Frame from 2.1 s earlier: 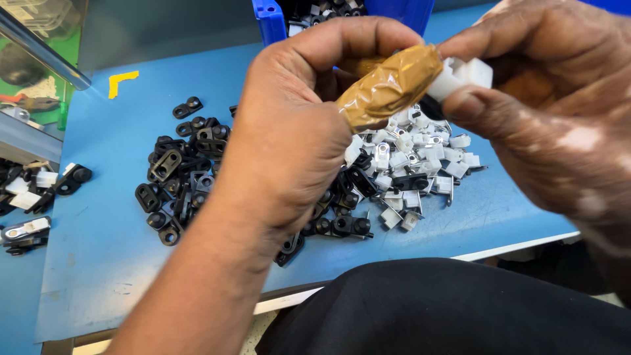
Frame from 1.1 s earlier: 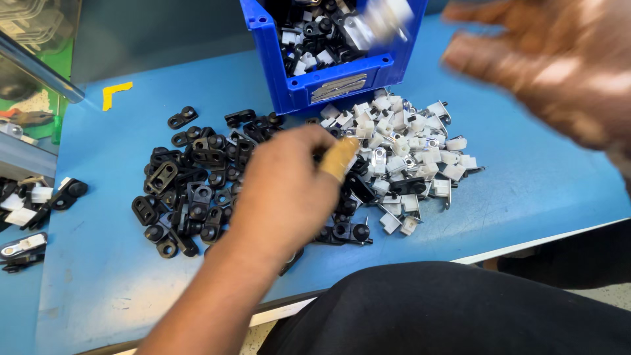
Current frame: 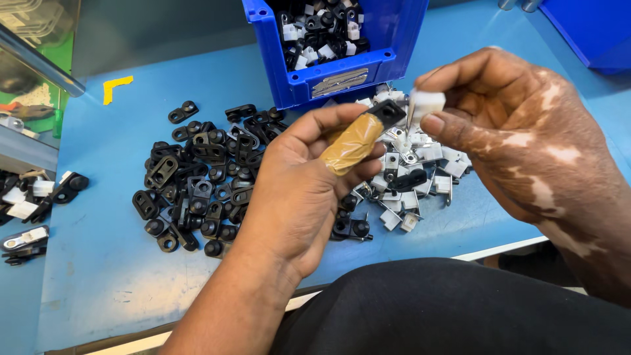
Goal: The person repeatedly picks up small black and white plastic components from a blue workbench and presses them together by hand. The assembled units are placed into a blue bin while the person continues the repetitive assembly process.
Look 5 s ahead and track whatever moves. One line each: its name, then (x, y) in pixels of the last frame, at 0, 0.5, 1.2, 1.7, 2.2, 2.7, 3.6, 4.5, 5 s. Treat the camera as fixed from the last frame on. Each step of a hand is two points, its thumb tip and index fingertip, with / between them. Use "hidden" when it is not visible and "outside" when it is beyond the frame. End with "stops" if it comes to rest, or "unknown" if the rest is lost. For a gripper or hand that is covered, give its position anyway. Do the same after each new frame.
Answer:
white plastic clip with metal bracket: (424, 106) (430, 106) (442, 99) (435, 16) (446, 32) (485, 25) (499, 32) (481, 80) (288, 29)
black oval plastic link: (386, 113) (417, 137) (411, 117) (408, 47) (418, 95) (429, 74) outside hidden hidden
left hand: (365, 152)/(367, 114) (377, 110)/(402, 110) (384, 101)/(408, 112) (428, 52)/outside (411, 48)/outside (392, 84)/(391, 28) (443, 49)/outside (443, 85)/(444, 34) (361, 144)/(348, 132)
right hand: (436, 123)/(442, 89) (433, 122)/(437, 84) (450, 107)/(458, 87) (444, 43)/(425, 2) (431, 72)/(435, 22) (451, 58)/(462, 26) (499, 36)/(518, 15) (446, 124)/(461, 77) (441, 135)/(442, 120)

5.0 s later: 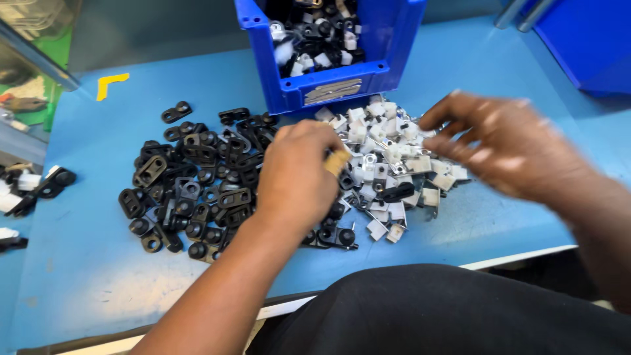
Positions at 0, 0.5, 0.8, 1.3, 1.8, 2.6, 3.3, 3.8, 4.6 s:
white plastic clip with metal bracket: hidden (427, 149) (451, 146) (447, 103) (439, 116) (444, 52) (478, 21) (437, 52) (526, 36)
black oval plastic link: hidden hidden hidden (419, 147) (404, 101) (427, 97) (454, 85) (421, 104) (458, 78)
left hand: (349, 152)/(337, 140) (368, 181)/(368, 152) (362, 148)/(334, 135) (390, 119)/(412, 117) (377, 95)/(406, 133) (418, 79)/(411, 12) (428, 60)/(437, 29) (380, 106)/(385, 70) (414, 85)/(419, 20)
right hand: (428, 147)/(431, 132) (445, 147)/(428, 137) (449, 141)/(443, 126) (444, 120)/(463, 88) (448, 124)/(459, 86) (452, 76)/(456, 43) (441, 28)/outside (456, 89)/(460, 45) (490, 88)/(485, 51)

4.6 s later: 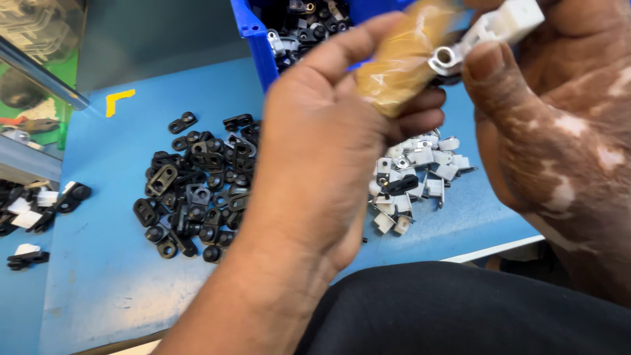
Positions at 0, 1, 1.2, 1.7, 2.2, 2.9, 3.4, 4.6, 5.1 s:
white plastic clip with metal bracket: (501, 28) (491, 54) (477, 78) (484, 85) hidden hidden hidden hidden hidden
black oval plastic link: (448, 69) (458, 70) (454, 61) (473, 66) hidden hidden hidden hidden hidden
black oval plastic link: (399, 185) (399, 185) (399, 185) (399, 185) (408, 183) (347, 175) (382, 162) (395, 119) (398, 85)
white plastic clip with metal bracket: hidden hidden hidden hidden hidden (390, 160) (395, 143) (404, 91) (408, 55)
left hand: (409, 79)/(410, 22) (432, 69)/(417, 20) (430, 65)/(424, 20) (433, 90)/(428, 47) (404, 194)/(394, 176) (341, 171)/(347, 153) (363, 147)/(374, 138) (363, 125)/(383, 111) (383, 95)/(379, 40)
right hand: (473, 74)/(469, 44) (484, 79)/(490, 48) (467, 111)/(505, 68) (451, 117)/(516, 61) (453, 77)/(444, 40) (390, 167)/(386, 156) (398, 148)/(386, 132) (418, 107)/(409, 81) (413, 82)/(423, 54)

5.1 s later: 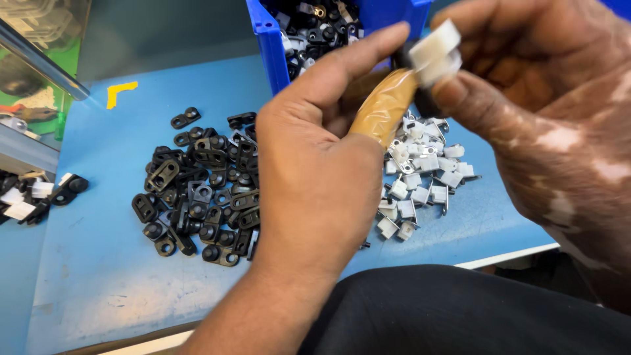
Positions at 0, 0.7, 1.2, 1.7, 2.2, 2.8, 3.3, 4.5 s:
black oval plastic link: (419, 84) (427, 88) (365, 100) (329, 110) (398, 90) (424, 218) hidden hidden
white plastic clip with metal bracket: (435, 52) (459, 51) (439, 84) (377, 129) (412, 117) (436, 217) hidden hidden
black oval plastic link: hidden hidden hidden hidden hidden hidden (340, 139) (430, 124)
left hand: (404, 94)/(402, 36) (397, 96)/(398, 69) (350, 103)/(339, 67) (317, 145)/(324, 84) (377, 110)/(380, 68) (350, 171)/(362, 152) (326, 152)/(326, 131) (420, 116)/(422, 80)
right hand: (440, 81)/(450, 52) (442, 69)/(476, 39) (389, 102)/(421, 73) (343, 129)/(363, 96) (384, 157)/(432, 100) (423, 204)/(417, 169) (398, 184)/(395, 165) (437, 100)/(425, 72)

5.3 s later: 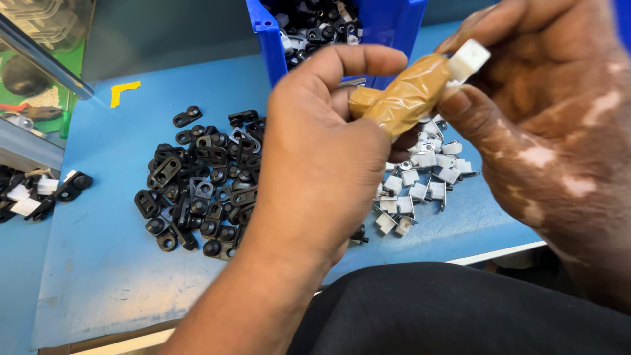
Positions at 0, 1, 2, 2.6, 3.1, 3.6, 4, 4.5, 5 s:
black oval plastic link: (444, 87) (423, 78) hidden hidden hidden hidden hidden hidden hidden
white plastic clip with metal bracket: (466, 61) (448, 84) hidden hidden hidden hidden hidden hidden hidden
black oval plastic link: hidden hidden hidden (345, 180) (393, 156) (374, 175) (387, 132) (393, 113) (387, 106)
white plastic clip with metal bracket: hidden hidden hidden (438, 160) (429, 132) (426, 131) (415, 118) (419, 122) (405, 86)
left hand: (435, 71)/(418, 52) (396, 83)/(399, 28) (353, 194)/(352, 172) (367, 180)/(378, 167) (380, 174)/(387, 150) (364, 174)/(378, 152) (366, 129)/(383, 130) (368, 126)/(397, 132) (365, 120)/(369, 79)
right hand: (448, 97)/(480, 46) (450, 114)/(467, 74) (480, 126)/(479, 95) (437, 171)/(451, 168) (422, 149)/(416, 121) (434, 130)/(430, 101) (428, 137)/(429, 106) (421, 139)/(429, 106) (431, 116)/(428, 70)

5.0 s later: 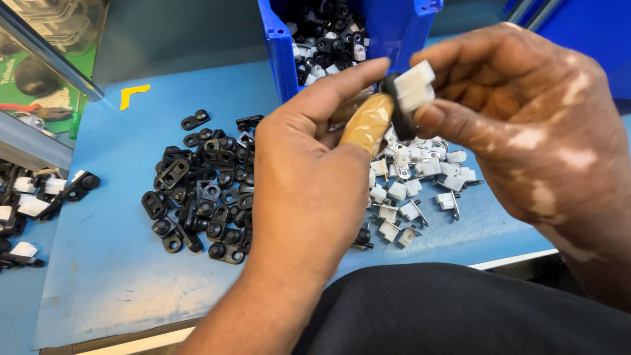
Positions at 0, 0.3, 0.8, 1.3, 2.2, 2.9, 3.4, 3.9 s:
black oval plastic link: (397, 106) (405, 139) (415, 105) (428, 64) (465, 96) (420, 97) hidden hidden
white plastic clip with metal bracket: (415, 87) (420, 101) (481, 65) (484, 56) (473, 117) (433, 109) hidden hidden
left hand: (375, 120)/(380, 80) (407, 78)/(398, 47) (422, 94)/(410, 63) (400, 76)/(393, 35) (436, 95)/(438, 21) (377, 114)/(381, 78) (330, 131)/(334, 116) (332, 170)/(340, 142)
right hand: (441, 117)/(438, 71) (426, 122)/(443, 85) (451, 94)/(474, 53) (451, 80)/(450, 58) (437, 152)/(503, 101) (402, 143)/(439, 102) (403, 94)/(408, 73) (403, 123)/(397, 114)

